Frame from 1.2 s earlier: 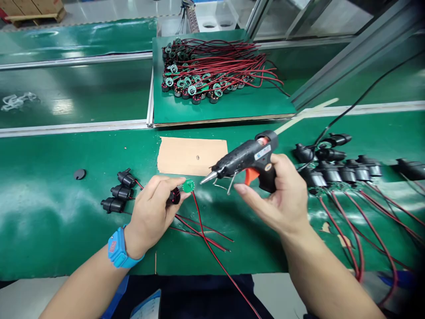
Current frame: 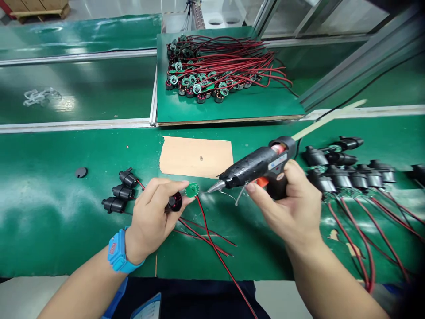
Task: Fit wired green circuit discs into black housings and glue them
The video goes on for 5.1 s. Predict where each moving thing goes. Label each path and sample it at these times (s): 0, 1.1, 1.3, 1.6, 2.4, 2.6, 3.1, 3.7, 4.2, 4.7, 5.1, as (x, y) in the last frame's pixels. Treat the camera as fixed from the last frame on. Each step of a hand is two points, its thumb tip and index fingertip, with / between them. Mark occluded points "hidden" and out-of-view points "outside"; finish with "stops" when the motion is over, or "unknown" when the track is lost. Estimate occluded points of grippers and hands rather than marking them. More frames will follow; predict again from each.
black hot glue gun: (260, 165) (232, 153) stops
black cylindrical housing: (174, 201) (179, 206) (181, 206) (184, 208) (195, 208) (195, 207) (193, 206) (191, 204) (186, 205) (182, 205) (178, 204)
wired green circuit disc: (192, 190) (201, 192) (203, 193) (205, 195) (213, 193) (213, 194) (212, 190) (212, 189) (203, 206) (202, 202) (199, 197)
left hand: (188, 195)/(187, 184) (191, 204)/(188, 179) (193, 204)/(189, 182) (199, 209)/(189, 193) (190, 208)/(199, 204) (190, 209)/(201, 205) (194, 210)/(192, 195) (192, 209)/(189, 194) (191, 208)/(202, 195) (195, 209)/(198, 197) (193, 202)/(191, 194)
right hand: (245, 179)/(259, 181) (203, 204)/(205, 202) (205, 207)/(208, 205) (209, 204)/(211, 205) (200, 214)/(214, 207) (199, 212)/(209, 209) (205, 213)/(216, 214) (215, 196)/(221, 203) (228, 215)/(210, 207) (208, 207)/(207, 207) (203, 208)/(205, 203)

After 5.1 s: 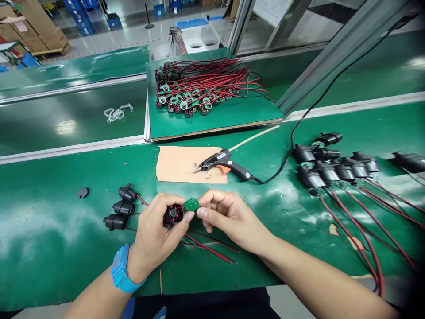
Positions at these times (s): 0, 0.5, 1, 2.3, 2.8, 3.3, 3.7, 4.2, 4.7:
black cylindrical housing: (173, 214) (178, 220) (176, 221) (187, 200) (180, 199) (184, 200) (185, 200) (188, 198) (188, 198)
wired green circuit disc: (192, 205) (195, 213) (194, 212) (201, 195) (194, 193) (204, 199) (205, 198) (207, 192) (203, 194)
left hand: (188, 211)/(184, 203) (189, 216)/(190, 216) (187, 216)/(187, 219) (179, 206)/(186, 195) (174, 200)/(184, 194) (179, 202)/(177, 196) (180, 200)/(183, 192) (186, 205)/(184, 191) (180, 206)/(190, 195)
right hand: (195, 215)/(198, 211) (196, 218)/(192, 211) (208, 197)/(203, 197) (198, 196)/(192, 191) (197, 197)/(193, 193) (198, 198)/(196, 196) (199, 195)/(196, 194) (200, 191)/(196, 191) (197, 196)/(188, 187)

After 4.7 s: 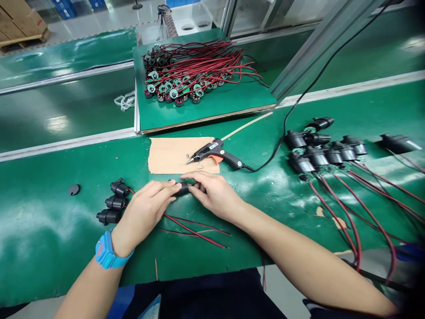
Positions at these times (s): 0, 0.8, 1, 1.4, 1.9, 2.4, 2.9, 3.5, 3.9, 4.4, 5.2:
black cylindrical housing: (181, 189) (187, 197) (185, 199) (202, 214) (249, 240) (243, 243) (242, 256) (238, 251) (242, 255) (224, 220) (234, 233)
wired green circuit disc: (195, 184) (200, 190) (200, 194) (225, 225) (267, 245) (278, 263) (280, 277) (276, 279) (289, 281) (250, 239) (268, 260)
left hand: (172, 197)/(182, 186) (183, 205)/(184, 182) (183, 203)/(187, 189) (188, 210)/(191, 204) (242, 248)/(256, 234) (246, 257)/(251, 233) (243, 248)/(245, 249) (240, 240)/(236, 248) (244, 242)/(237, 253) (232, 238)/(231, 212) (235, 225)/(239, 224)
right hand: (190, 186)/(181, 178) (194, 191)/(187, 186) (197, 195)/(189, 192) (231, 224)/(226, 229) (269, 247)/(260, 237) (269, 254)/(267, 244) (270, 263)/(268, 265) (268, 264)/(263, 263) (276, 271)/(274, 270) (259, 246)/(254, 232) (269, 246)/(257, 242)

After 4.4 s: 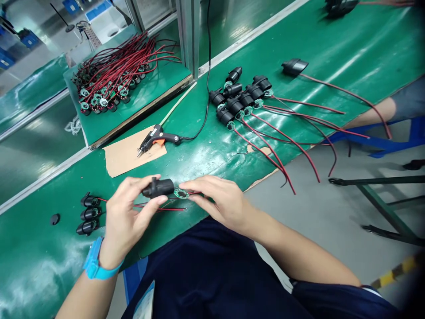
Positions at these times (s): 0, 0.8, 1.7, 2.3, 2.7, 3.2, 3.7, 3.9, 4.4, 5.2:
black cylindrical housing: (159, 188) (167, 194) (167, 187) (173, 201) (169, 200) (206, 211) (225, 207) (218, 199) (230, 199) (241, 224)
wired green circuit disc: (181, 193) (186, 201) (183, 195) (192, 203) (192, 210) (220, 249) (230, 233) (219, 219) (231, 228) (240, 278)
left hand: (168, 198)/(164, 180) (161, 188)/(175, 186) (171, 192)/(171, 181) (166, 191)/(179, 201) (163, 192)/(176, 191) (212, 222)/(192, 178) (193, 200)/(244, 196) (192, 201)/(244, 205) (214, 216)/(245, 217) (241, 268)/(250, 271)
right hand: (191, 196)/(181, 187) (186, 192)/(178, 193) (184, 195)/(178, 185) (186, 201)/(181, 197) (183, 218)/(181, 203) (209, 238)/(195, 193) (225, 214)/(224, 186) (218, 206)/(210, 188) (232, 205)/(227, 178) (254, 243)/(237, 191)

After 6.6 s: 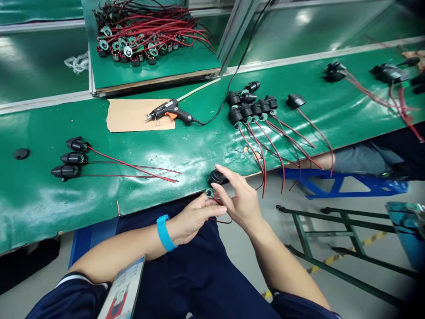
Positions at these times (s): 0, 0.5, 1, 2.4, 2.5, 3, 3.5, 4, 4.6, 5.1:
black cylindrical housing: (218, 178) (211, 191) (173, 181) (160, 174) (154, 173) (135, 172) (126, 164) (105, 161) (97, 161) (96, 160)
wired green circuit disc: (210, 192) (221, 213) (198, 189) (180, 179) (173, 178) (156, 172) (144, 160) (114, 168) (108, 170) (95, 163)
left hand: (229, 210)/(227, 199) (203, 205)/(217, 180) (167, 186)/(177, 172) (151, 181)/(161, 174) (145, 181)/(155, 173) (132, 174)/(127, 164) (123, 167)/(118, 157) (111, 164)/(90, 157) (108, 161)/(79, 161) (112, 162)/(92, 146)
right hand: (215, 189)/(217, 169) (218, 179)/(200, 182) (182, 209)/(183, 162) (174, 171)/(173, 170) (167, 170)/(169, 173) (154, 169)/(148, 170) (142, 159)/(133, 152) (129, 175)/(116, 168) (124, 177)/(112, 175) (115, 172)/(104, 171)

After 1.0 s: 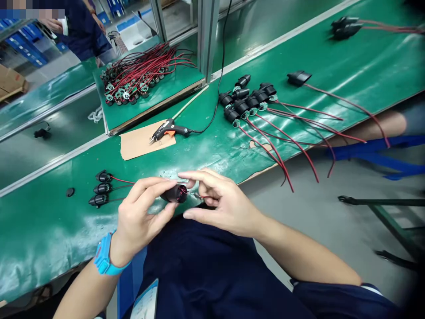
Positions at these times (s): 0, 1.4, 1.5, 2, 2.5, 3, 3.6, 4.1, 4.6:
black cylindrical housing: (175, 193) (163, 189) (159, 189) (143, 192) (135, 186) (120, 187) (115, 188) stops
wired green circuit disc: (197, 197) (180, 190) (174, 190) (158, 188) (148, 180) (126, 191) (122, 194) (112, 191) (118, 197)
left hand: (171, 199)/(175, 185) (158, 197)/(162, 189) (154, 197)/(158, 188) (142, 193)/(135, 186) (135, 188)/(128, 182) (126, 188)/(108, 186) (123, 186)/(102, 191) (127, 186)/(109, 177) (122, 186)/(107, 183)
right hand: (185, 217)/(178, 174) (174, 184)/(173, 183) (168, 184)/(170, 186) (157, 185)/(152, 187) (146, 180)/(138, 175) (137, 195)/(127, 191) (134, 197)/(125, 198) (125, 194)/(119, 195) (127, 202)/(122, 202)

